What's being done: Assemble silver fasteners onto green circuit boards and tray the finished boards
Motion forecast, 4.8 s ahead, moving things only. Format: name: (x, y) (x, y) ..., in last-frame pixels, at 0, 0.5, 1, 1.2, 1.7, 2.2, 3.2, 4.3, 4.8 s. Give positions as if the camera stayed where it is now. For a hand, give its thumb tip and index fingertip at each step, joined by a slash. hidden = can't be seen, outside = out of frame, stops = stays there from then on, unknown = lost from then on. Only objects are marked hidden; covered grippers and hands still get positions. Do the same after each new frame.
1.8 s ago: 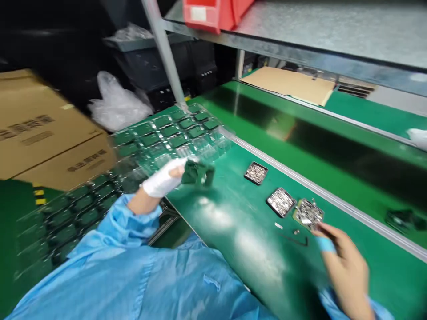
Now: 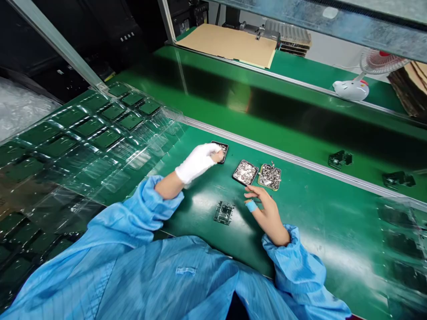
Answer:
green circuit board: (223, 212) (226, 215) (223, 209) (226, 210) (228, 212) (228, 209) (229, 203) stops
left hand: (224, 156)/(220, 160) (231, 202)/(227, 208) (225, 216)/(228, 198) (226, 218)/(230, 199) (227, 220)/(232, 204) (231, 208)/(236, 202) (224, 199)/(223, 183) (240, 197)/(236, 205) (231, 208)/(230, 203)
right hand: (246, 201)/(244, 187) (240, 211)/(234, 209) (246, 204)/(245, 205) (239, 210)/(237, 213) (239, 210)/(235, 210) (237, 209)/(236, 209) (250, 176)/(244, 175) (240, 197)/(237, 200) (237, 207)/(237, 210)

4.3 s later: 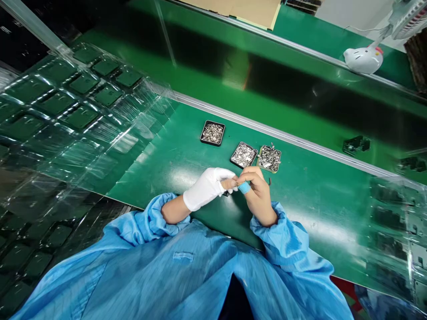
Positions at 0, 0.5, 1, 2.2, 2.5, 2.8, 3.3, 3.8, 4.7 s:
black L-shaped hex key: (264, 186) (264, 186) (264, 186) (264, 186) (244, 189) (239, 188) hidden hidden (261, 197)
left hand: (239, 182)/(235, 190) (229, 193)/(229, 187) (226, 192)/(231, 180) (225, 195)/(227, 173) (220, 197)/(225, 178) (220, 198)/(226, 180) (221, 199)/(225, 181) (228, 207)/(228, 178) (224, 186)/(221, 189)
right hand: (238, 182)/(236, 184) (235, 192)/(235, 195) (237, 185)/(235, 188) (247, 188)/(241, 187) (251, 191)/(244, 190) (245, 192)/(239, 192) (245, 197)/(239, 195) (238, 196)/(237, 195) (232, 188)/(229, 189)

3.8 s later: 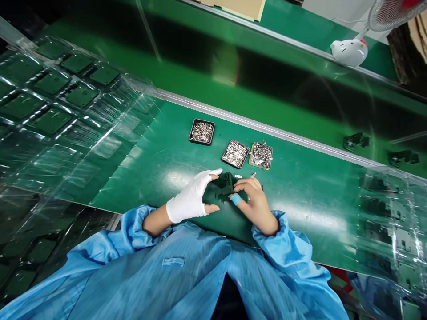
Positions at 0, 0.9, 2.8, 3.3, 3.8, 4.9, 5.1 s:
green circuit board: (223, 186) (214, 194) hidden hidden (341, 132) stops
green circuit board: hidden hidden hidden hidden (121, 146) (216, 192) (216, 192)
left hand: (222, 206)/(221, 177) (216, 185)/(214, 188) (161, 156)/(167, 154) (46, 117)/(71, 116) (117, 163)/(137, 138) (198, 129)/(198, 133) (203, 143)/(200, 147)
right hand: (232, 194)/(231, 193) (225, 187)/(221, 188) unknown

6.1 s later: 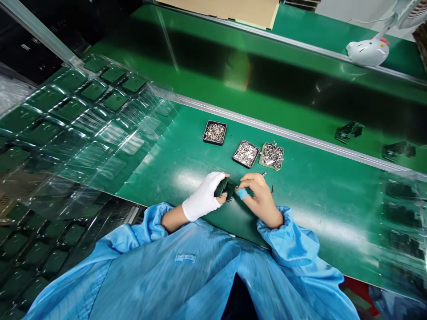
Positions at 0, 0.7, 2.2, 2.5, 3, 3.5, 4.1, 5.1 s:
left hand: (227, 193)/(229, 177) (227, 199)/(234, 184) (229, 184)/(232, 181) (223, 172)/(225, 169) (222, 168)/(224, 169) (227, 167)/(229, 171) (235, 172)/(236, 172) (230, 196)/(236, 181)
right hand: (240, 189)/(238, 191) (238, 189)/(235, 191) (246, 183)/(239, 179) (278, 157)/(270, 155) (252, 157)/(248, 158) (257, 156)/(251, 153) (245, 167)/(244, 167) (243, 189)/(240, 191)

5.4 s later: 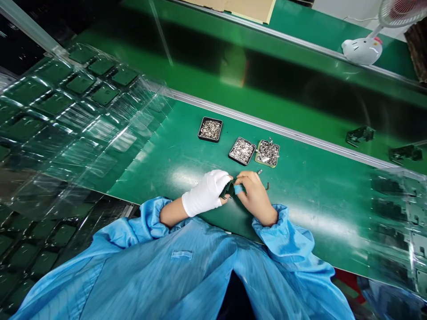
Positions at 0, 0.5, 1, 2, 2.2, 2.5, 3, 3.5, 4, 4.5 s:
black L-shaped hex key: (267, 187) (267, 187) (242, 182) hidden hidden hidden (254, 187) stops
left hand: (225, 194)/(231, 181) (224, 183)/(225, 183) (223, 191)/(225, 169) (223, 197)/(225, 178) (224, 197)/(225, 177) (229, 201)/(229, 170) (227, 193)/(233, 177) (227, 183)/(224, 188) (228, 179)/(233, 174) (232, 175)/(232, 170)
right hand: (239, 186)/(234, 186) (236, 188)/(229, 185) (248, 184)/(242, 182) (248, 192)/(240, 190) (244, 188)/(240, 187) (238, 191)/(234, 191) (260, 175)/(255, 175) (236, 185)/(234, 186) (237, 179)/(234, 180) (238, 178)/(238, 176)

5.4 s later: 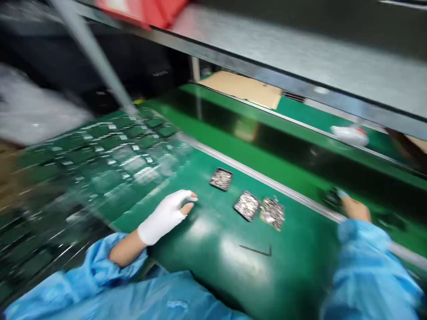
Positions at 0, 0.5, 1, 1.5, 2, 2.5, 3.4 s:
green circuit board: hidden hidden (165, 168) (219, 237) stops

